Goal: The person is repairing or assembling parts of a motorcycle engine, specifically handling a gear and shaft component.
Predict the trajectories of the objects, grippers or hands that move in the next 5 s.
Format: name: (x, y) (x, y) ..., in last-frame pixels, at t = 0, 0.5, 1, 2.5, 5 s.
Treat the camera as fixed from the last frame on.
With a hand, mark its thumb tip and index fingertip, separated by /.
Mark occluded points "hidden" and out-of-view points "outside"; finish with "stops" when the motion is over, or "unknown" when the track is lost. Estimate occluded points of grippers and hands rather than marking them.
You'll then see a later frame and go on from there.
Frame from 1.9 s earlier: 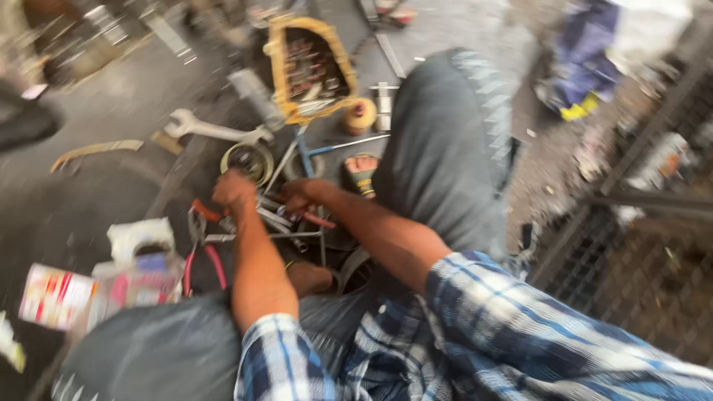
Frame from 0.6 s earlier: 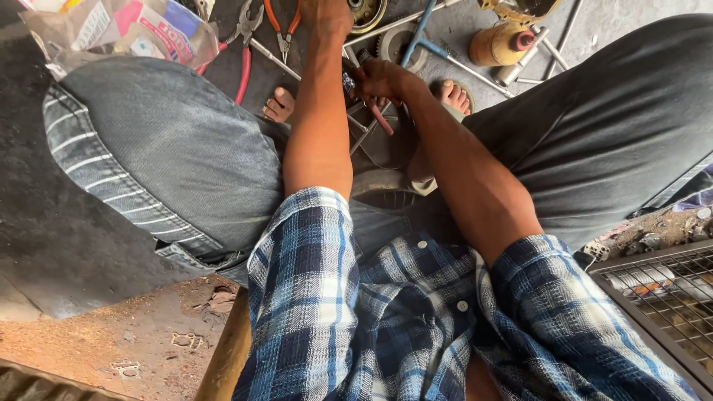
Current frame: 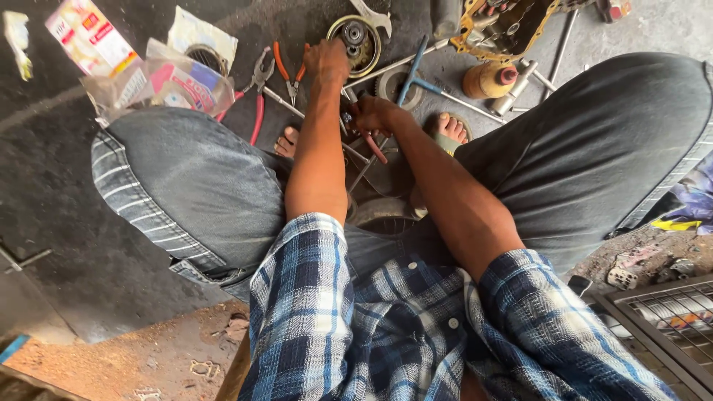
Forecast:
steel gear and shaft assembly: (353, 35) (353, 35) (353, 35) (379, 37) (393, 21)
left hand: (337, 56)/(336, 56) (339, 68)/(340, 66) (341, 66)/(340, 64) (268, 77)/(274, 63) unknown
right hand: (349, 127)/(362, 130) (345, 126)/(358, 131) (347, 126)/(360, 132) (353, 62)/(359, 46) (388, 3)/(386, 3)

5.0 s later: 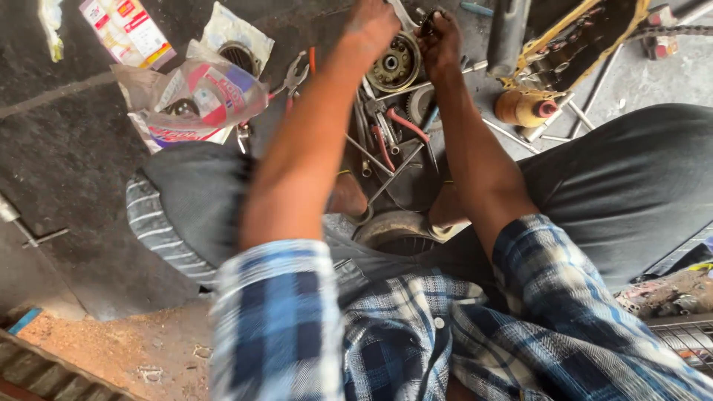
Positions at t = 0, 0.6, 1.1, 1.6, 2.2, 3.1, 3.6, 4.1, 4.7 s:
steel gear and shaft assembly: (428, 27) (419, 52) outside outside (582, 11) (619, 44) (594, 31) (569, 10) (542, 23)
right hand: (438, 10)/(435, 10) (413, 28)/(425, 30) (388, 7)/outside outside outside (638, 18)/(614, 24) (579, 22)/(577, 17) (536, 20)/outside (521, 100)/outside

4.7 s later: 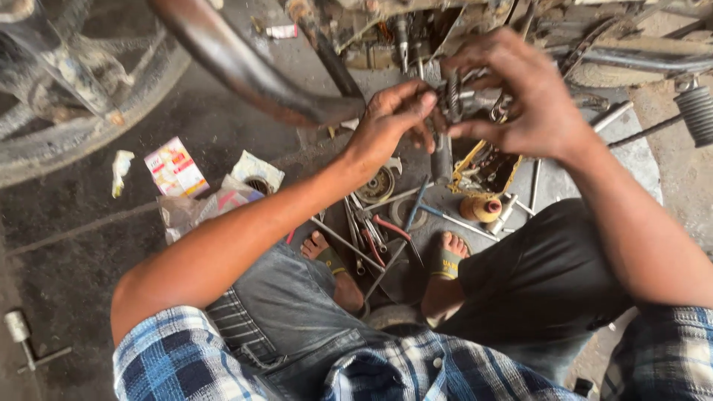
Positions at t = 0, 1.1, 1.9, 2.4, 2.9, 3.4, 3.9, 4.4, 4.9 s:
steel gear and shaft assembly: (450, 97) (471, 117) (475, 115) (474, 108) (480, 107) (470, 113) (455, 96) (463, 116) (468, 111)
left hand: (433, 98)/(443, 108) (454, 123)/(451, 111) (452, 121)/(457, 122) (451, 112)/(451, 120) (452, 112)/(457, 116) (451, 114)/(448, 115) (438, 105)/(451, 113) (444, 118)/(436, 123) (447, 116)/(442, 133)
right hand: (449, 135)/(451, 60) (465, 142)/(484, 99) (469, 152)/(487, 85) (539, 84)/(526, 67) (471, 133)/(481, 71) (463, 136)/(470, 84) (581, 53)/(569, 83) (467, 144)/(460, 93) (528, 87)/(507, 79)

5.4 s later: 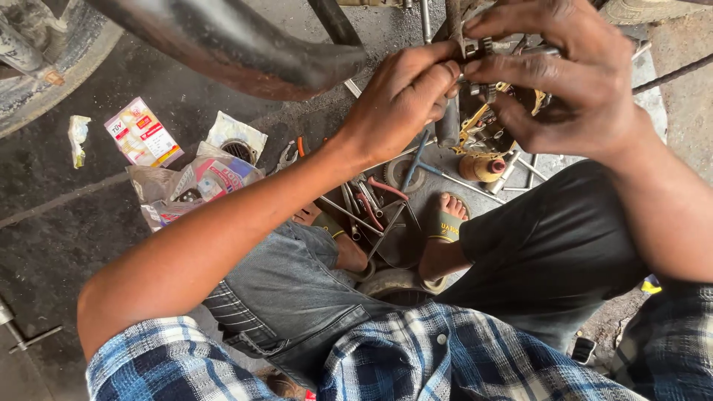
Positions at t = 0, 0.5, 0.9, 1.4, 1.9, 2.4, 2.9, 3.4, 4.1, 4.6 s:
steel gear and shaft assembly: (480, 69) (478, 80) (460, 86) (457, 89) (465, 94) (467, 83) (468, 81) (472, 81) (472, 81) (469, 87)
left hand: (456, 64)/(464, 85) (456, 67)/(446, 102) (446, 44)/(425, 102) (446, 51)/(421, 109) (452, 46)/(417, 107) (448, 40)/(413, 106) (451, 43)/(415, 105) (451, 43)/(418, 103) (454, 45)/(416, 105) (449, 47)/(420, 112)
right hand: (478, 119)/(501, 43) (500, 108)/(512, 75) (480, 99)/(486, 72) (446, 143)/(482, 49) (502, 143)/(495, 74) (538, 91)/(495, 44) (523, 41)/(495, 27) (533, 35)/(503, 28) (535, 43)/(528, 49) (521, 66)/(504, 62)

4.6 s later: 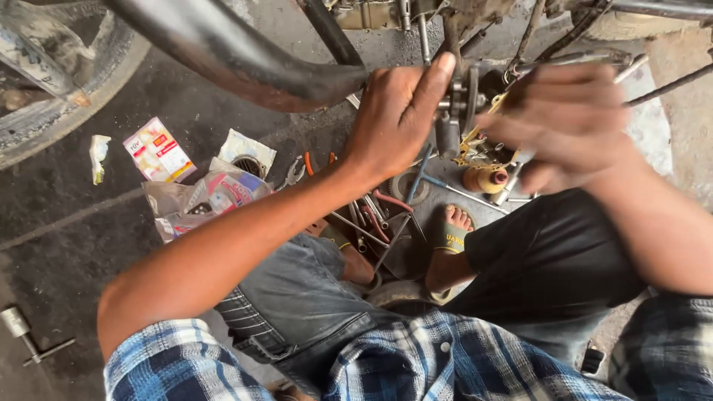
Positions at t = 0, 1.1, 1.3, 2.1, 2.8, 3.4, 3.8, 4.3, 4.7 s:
steel gear and shaft assembly: (466, 100) (457, 103) (452, 97) (448, 102) (445, 101) (457, 99) (453, 87) (451, 89) (458, 97)
left hand: (445, 64)/(420, 124) (440, 64)/(421, 122) (436, 59)/(418, 117) (431, 61)/(413, 119) (430, 59)/(414, 118) (443, 55)/(426, 113) (434, 45)/(419, 106) (435, 46)/(421, 106) (440, 58)/(422, 114)
right hand: (516, 79)/(500, 75) (493, 33)/(498, 26) (476, 97)/(484, 82) (462, 114)/(471, 96) (453, 140)/(462, 88) (483, 119)/(484, 65) (478, 132)/(477, 120) (482, 140)/(471, 116) (497, 126)/(457, 54)

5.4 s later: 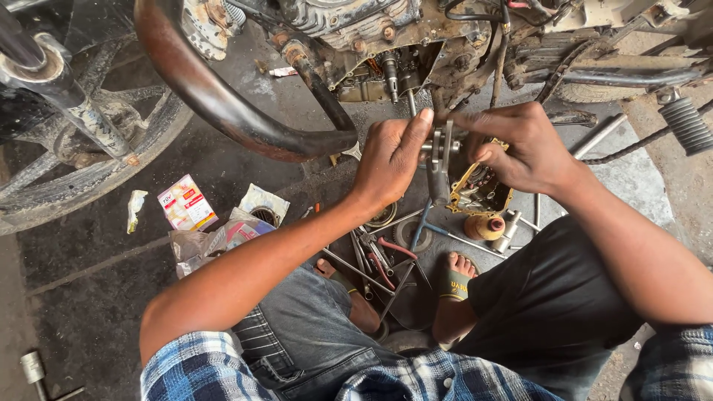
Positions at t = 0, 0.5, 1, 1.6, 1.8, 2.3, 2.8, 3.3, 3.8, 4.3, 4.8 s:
steel gear and shaft assembly: (443, 145) (445, 146) (442, 143) (440, 145) (440, 148) (433, 169) (435, 174) (450, 158) (450, 161) (467, 130) (467, 136)
left hand: (426, 113)/(419, 158) (427, 115)/(418, 159) (426, 110)/(420, 154) (423, 109)/(414, 151) (428, 111)/(418, 152) (436, 120)/(436, 128) (430, 124)/(442, 113) (445, 127)/(447, 136) (450, 142)/(455, 139) (462, 170)/(456, 83) (466, 188)/(461, 80)
right hand: (473, 158)/(452, 127) (469, 159)/(447, 123) (456, 160)/(445, 116) (447, 164)/(444, 114) (446, 167)/(447, 119) (432, 194)/(435, 148) (433, 199)/(428, 148) (435, 176)/(459, 128) (433, 175)/(462, 121) (452, 143)/(500, 75) (469, 165)/(493, 101)

